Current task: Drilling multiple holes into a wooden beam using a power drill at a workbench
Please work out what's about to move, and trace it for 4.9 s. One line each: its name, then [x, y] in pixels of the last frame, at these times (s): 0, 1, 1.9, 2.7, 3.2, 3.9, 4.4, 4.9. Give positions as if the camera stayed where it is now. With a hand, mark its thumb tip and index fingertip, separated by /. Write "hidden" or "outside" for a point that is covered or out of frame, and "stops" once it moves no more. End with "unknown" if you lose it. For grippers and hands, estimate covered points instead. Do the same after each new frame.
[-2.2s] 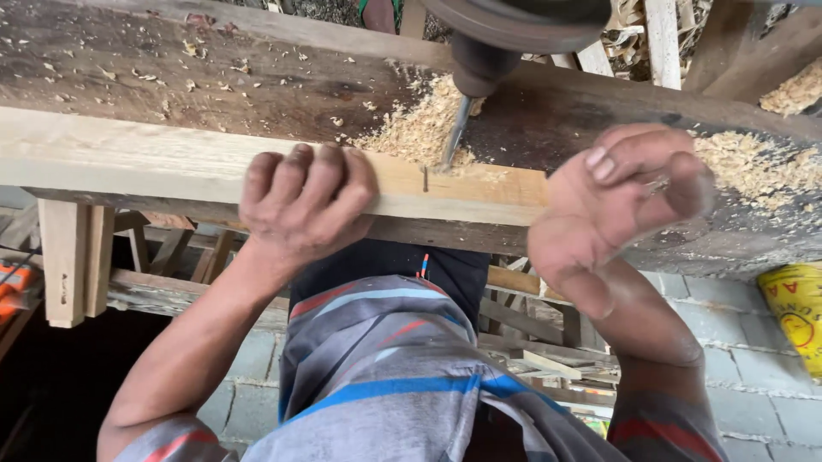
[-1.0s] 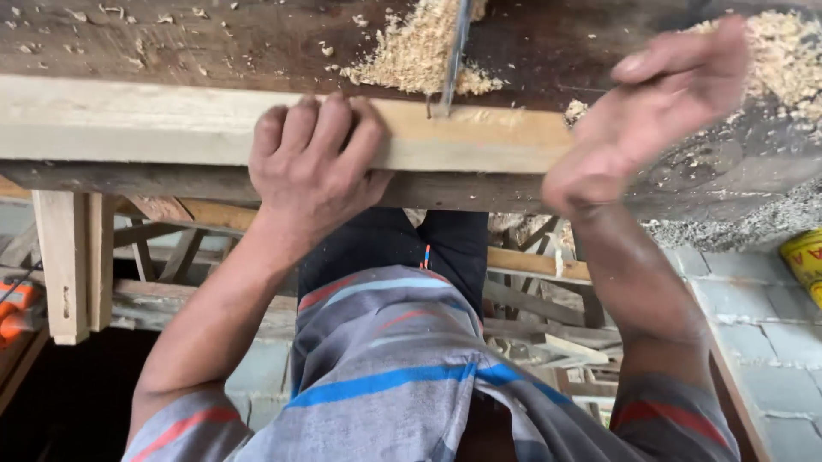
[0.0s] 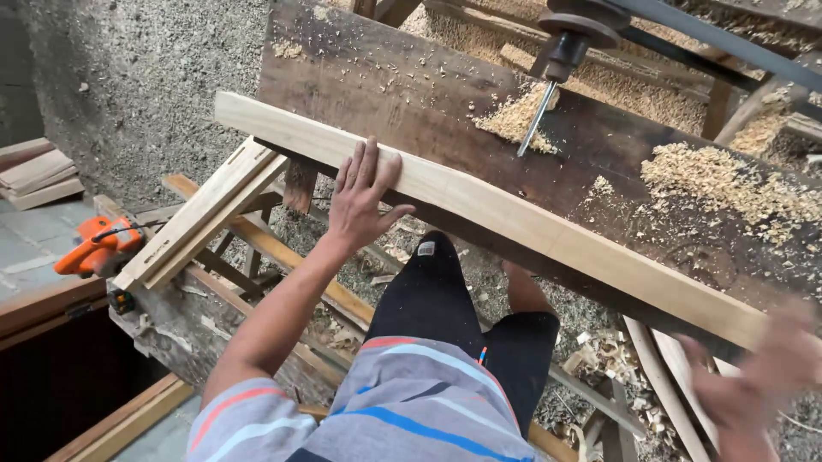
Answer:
long pale wooden beam: [475, 205] [506, 200] [475, 179] [449, 299] [436, 338] [486, 347] [514, 374] [493, 366]
left hand: [418, 211]/[397, 154] [480, 230]/[471, 193] [445, 177]/[461, 157] [414, 290]/[410, 275] [452, 246]/[478, 204] [518, 230]/[481, 169] [785, 224]/[739, 141] [626, 372]/[658, 355]

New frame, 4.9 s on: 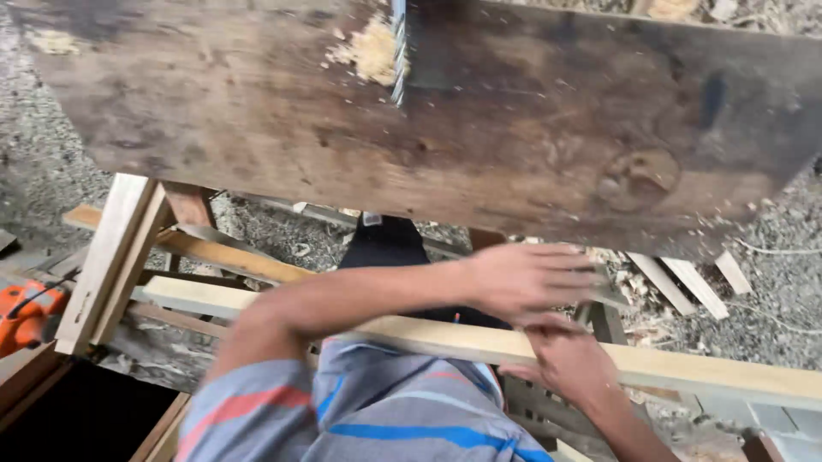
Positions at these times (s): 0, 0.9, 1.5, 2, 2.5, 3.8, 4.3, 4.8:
long pale wooden beam: [443, 341] [337, 298] [319, 322] [331, 214] [319, 141] [318, 129] [323, 99] [322, 92]
right hand: [501, 368]/[530, 323] [402, 317]/[438, 273] [397, 336]/[428, 299] [419, 197]/[414, 195] [452, 174]/[487, 135] [458, 164]/[489, 128] [461, 123]/[485, 96] [458, 111]/[482, 88]

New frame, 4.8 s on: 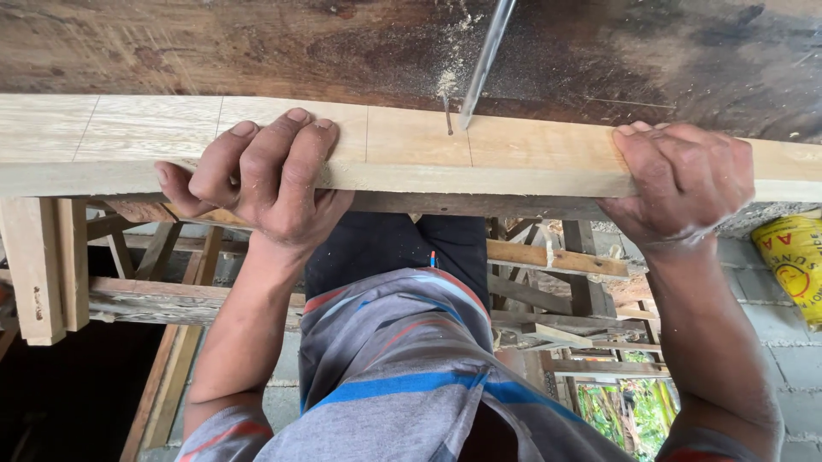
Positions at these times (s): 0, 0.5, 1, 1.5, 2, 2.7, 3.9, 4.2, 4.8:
long pale wooden beam: [401, 150] [401, 147] [400, 140] [399, 134] [400, 153] [406, 145] [406, 143] [396, 135] [366, 133]
left hand: [304, 133]/[325, 133] [305, 124]/[328, 129] [300, 117]/[327, 124] [298, 113]/[326, 114] [302, 152]/[334, 139] [306, 134]/[338, 127] [307, 147]/[334, 121] [293, 134]/[328, 127] [294, 154]/[317, 117]
right hand: [605, 198]/[620, 134] [607, 189]/[623, 129] [617, 181]/[630, 125] [621, 179]/[637, 118] [598, 204]/[622, 135] [616, 195]/[631, 126] [628, 193]/[641, 115] [620, 189]/[645, 120] [632, 198]/[655, 108]

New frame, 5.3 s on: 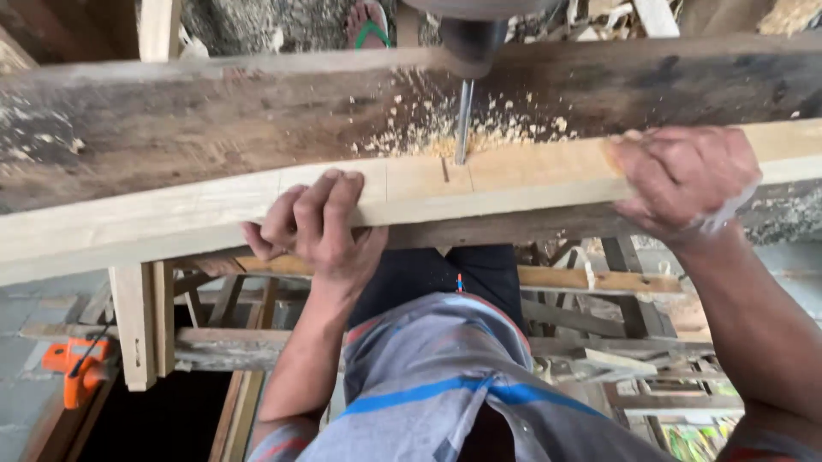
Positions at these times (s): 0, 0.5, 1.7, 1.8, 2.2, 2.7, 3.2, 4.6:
left hand: [341, 205]/[360, 184] [349, 198]/[365, 183] [351, 189]/[369, 189] [343, 195]/[368, 187] [351, 186]/[370, 181] [351, 178]/[369, 176] [348, 206]/[367, 188] [338, 182]/[364, 172]
right hand: [612, 210]/[617, 142] [614, 212]/[614, 146] [598, 212]/[609, 157] [597, 210]/[609, 157] [601, 207]/[609, 153] [604, 204]/[612, 151] [604, 206]/[618, 146] [597, 205]/[621, 147]

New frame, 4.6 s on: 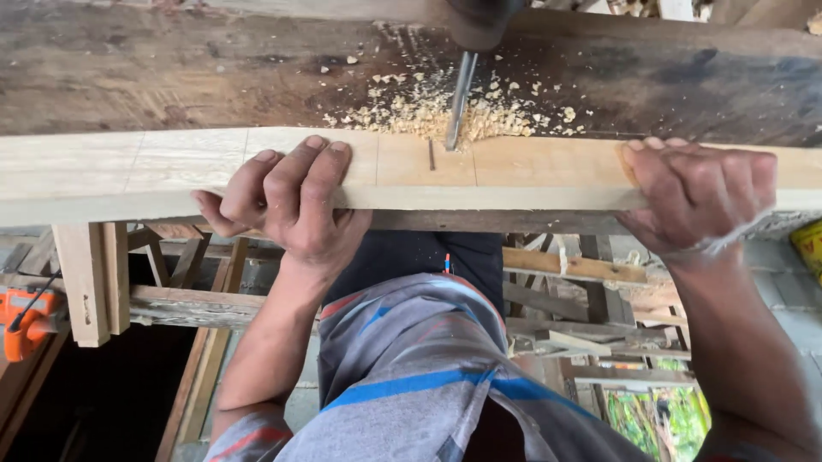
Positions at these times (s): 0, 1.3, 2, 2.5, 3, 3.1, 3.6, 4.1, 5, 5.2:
long pale wooden beam: [405, 171] [391, 208] [397, 249] [413, 231] [400, 204] [398, 203] [393, 193] [394, 184] [392, 169] [401, 178]
left hand: [310, 162]/[343, 150] [343, 231]/[335, 196] [540, 308]/[539, 273] [340, 223]/[345, 228] [311, 200]/[327, 204] [305, 202]/[326, 200] [278, 202]/[319, 188] [284, 189]/[319, 178] [287, 173]/[319, 165] [294, 174]/[327, 166]
right hand: [606, 206]/[641, 141] [619, 243]/[637, 166] [581, 283]/[620, 221] [592, 262]/[634, 193] [593, 240]/[635, 173] [589, 228]/[638, 172] [601, 201]/[636, 163] [599, 201]/[642, 155] [629, 169]/[651, 132] [622, 203]/[663, 141]

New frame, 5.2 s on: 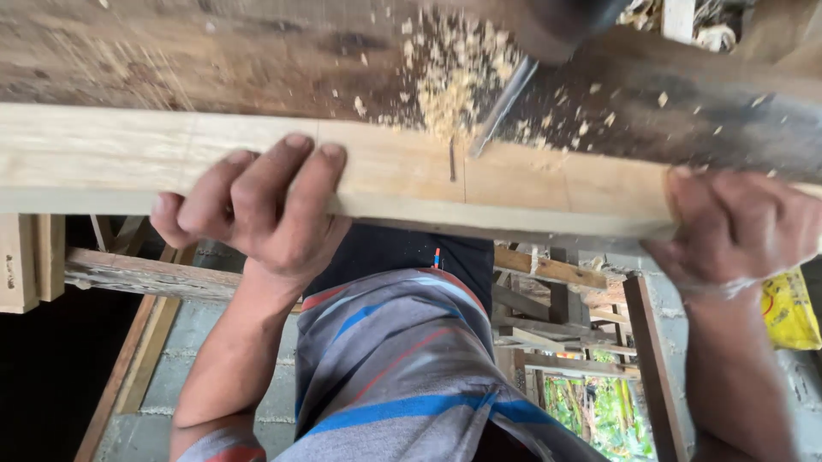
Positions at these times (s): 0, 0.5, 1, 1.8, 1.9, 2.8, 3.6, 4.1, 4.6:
long pale wooden beam: [411, 173] [409, 199] [474, 236] [509, 246] [509, 244] [399, 218] [375, 189] [386, 182] [392, 170]
left hand: [290, 154]/[330, 149] [290, 200]/[330, 178] [341, 221]/[328, 192] [336, 214]/[347, 174] [331, 209]/[347, 174] [324, 198]/[325, 203] [312, 157]/[316, 160] [316, 133]/[323, 145] [318, 122]/[327, 134]
right hand: [635, 230]/[686, 172] [621, 265]/[660, 203] [680, 262]/[681, 246] [718, 293]/[710, 267] [722, 294]/[713, 261] [603, 268]/[644, 195] [602, 222]/[638, 182] [608, 219]/[649, 178] [621, 220]/[653, 173]

